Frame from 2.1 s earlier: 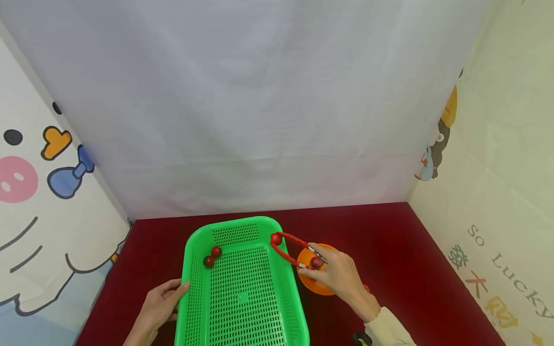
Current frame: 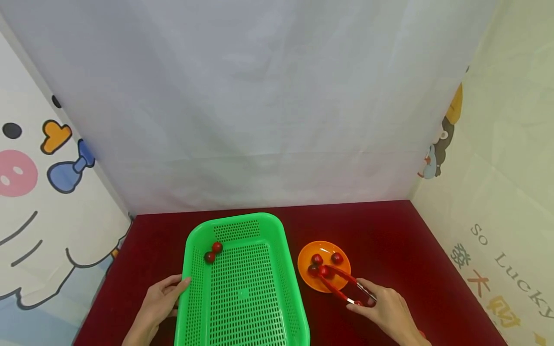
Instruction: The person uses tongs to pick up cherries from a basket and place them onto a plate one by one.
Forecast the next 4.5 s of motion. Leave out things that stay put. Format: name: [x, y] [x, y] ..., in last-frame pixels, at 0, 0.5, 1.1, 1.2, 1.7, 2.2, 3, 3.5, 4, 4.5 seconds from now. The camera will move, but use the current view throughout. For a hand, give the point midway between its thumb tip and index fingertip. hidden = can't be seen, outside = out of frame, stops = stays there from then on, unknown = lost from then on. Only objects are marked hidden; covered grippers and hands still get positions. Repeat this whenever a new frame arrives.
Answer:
red tongs: [357, 293] [359, 295] [361, 295] [361, 295] [361, 292] [355, 278] [344, 264] [334, 256] [321, 250] [309, 246]
right hand: [343, 287] [344, 290] [345, 289] [346, 289] [345, 284] [340, 271] [329, 258] [321, 250] [309, 246] [296, 242]

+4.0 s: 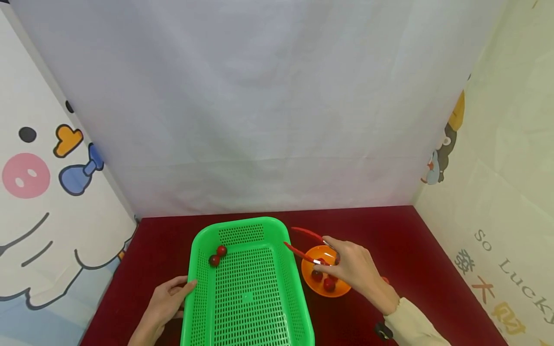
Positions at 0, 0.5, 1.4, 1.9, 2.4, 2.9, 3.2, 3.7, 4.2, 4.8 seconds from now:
red tongs: [325, 254] [313, 249] [294, 246] [284, 246] [274, 246] [266, 246] [263, 246] [257, 249] [251, 251] [246, 252]
right hand: [313, 250] [300, 246] [282, 244] [272, 244] [262, 244] [257, 248] [256, 250] [251, 253] [246, 253] [242, 255]

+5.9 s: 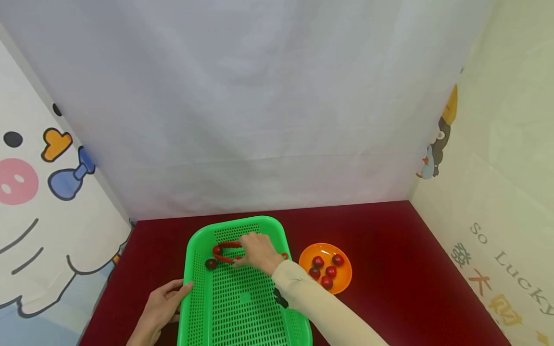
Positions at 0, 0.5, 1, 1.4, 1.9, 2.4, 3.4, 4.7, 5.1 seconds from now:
red tongs: [243, 253] [250, 246] [259, 245] [265, 247] [273, 249] [283, 252] [303, 255] [342, 257] [348, 257]
red cherry: [217, 251] [223, 244] [230, 241] [236, 241] [242, 240] [251, 241] [270, 239] [311, 235] [318, 237]
right hand: [239, 255] [243, 247] [249, 246] [255, 245] [263, 248] [273, 249] [295, 252] [331, 252] [336, 253]

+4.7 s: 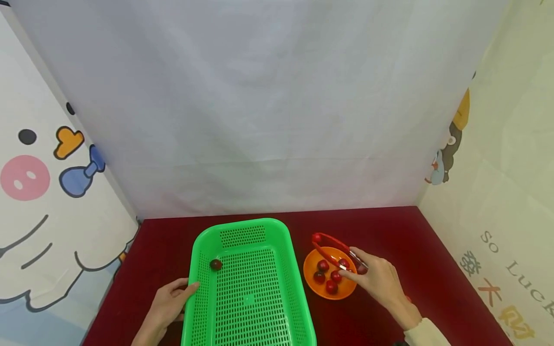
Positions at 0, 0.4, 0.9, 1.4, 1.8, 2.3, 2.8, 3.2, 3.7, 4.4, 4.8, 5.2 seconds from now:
red tongs: [348, 261] [354, 262] [358, 266] [361, 268] [362, 269] [362, 269] [364, 269] [362, 265] [354, 260] [340, 252] [331, 249] [318, 247]
red cherry: [317, 238] [323, 241] [327, 246] [330, 251] [333, 255] stops
right hand: [337, 256] [342, 257] [345, 260] [348, 263] [349, 266] [349, 265] [350, 265] [348, 262] [341, 255] [326, 247] [317, 245] [305, 243]

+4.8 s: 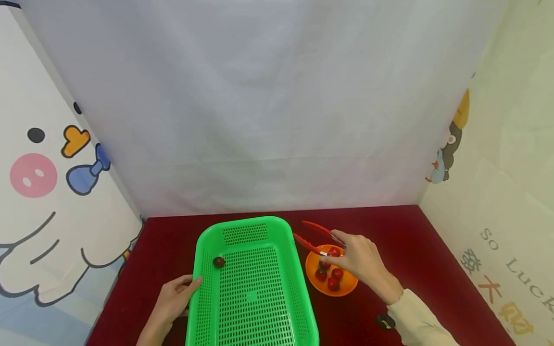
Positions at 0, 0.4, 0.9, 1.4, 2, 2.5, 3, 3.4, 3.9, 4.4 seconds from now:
red tongs: [332, 246] [320, 244] [310, 244] [299, 244] [289, 245] [278, 246] [270, 250] [262, 253] [254, 257] [247, 261]
right hand: [319, 242] [307, 241] [297, 244] [288, 244] [276, 244] [267, 245] [260, 251] [253, 254] [249, 260] [244, 263]

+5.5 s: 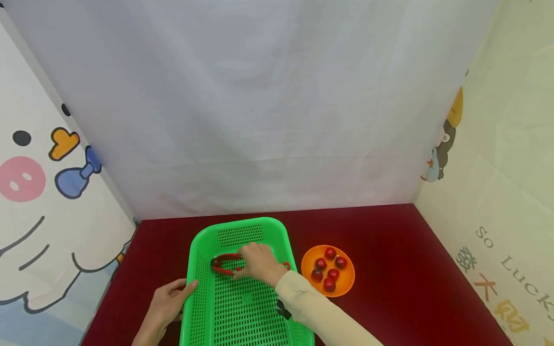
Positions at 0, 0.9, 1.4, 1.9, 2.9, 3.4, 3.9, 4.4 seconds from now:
red tongs: [242, 264] [251, 258] [261, 256] [271, 253] [289, 256] [300, 257] [314, 258] [331, 263]
dark red cherry: [216, 263] [223, 254] [232, 249] [240, 244] [256, 238] [268, 237] [282, 236] [299, 239]
right hand: [239, 267] [243, 256] [252, 254] [260, 251] [281, 252] [292, 253] [305, 254] [321, 258]

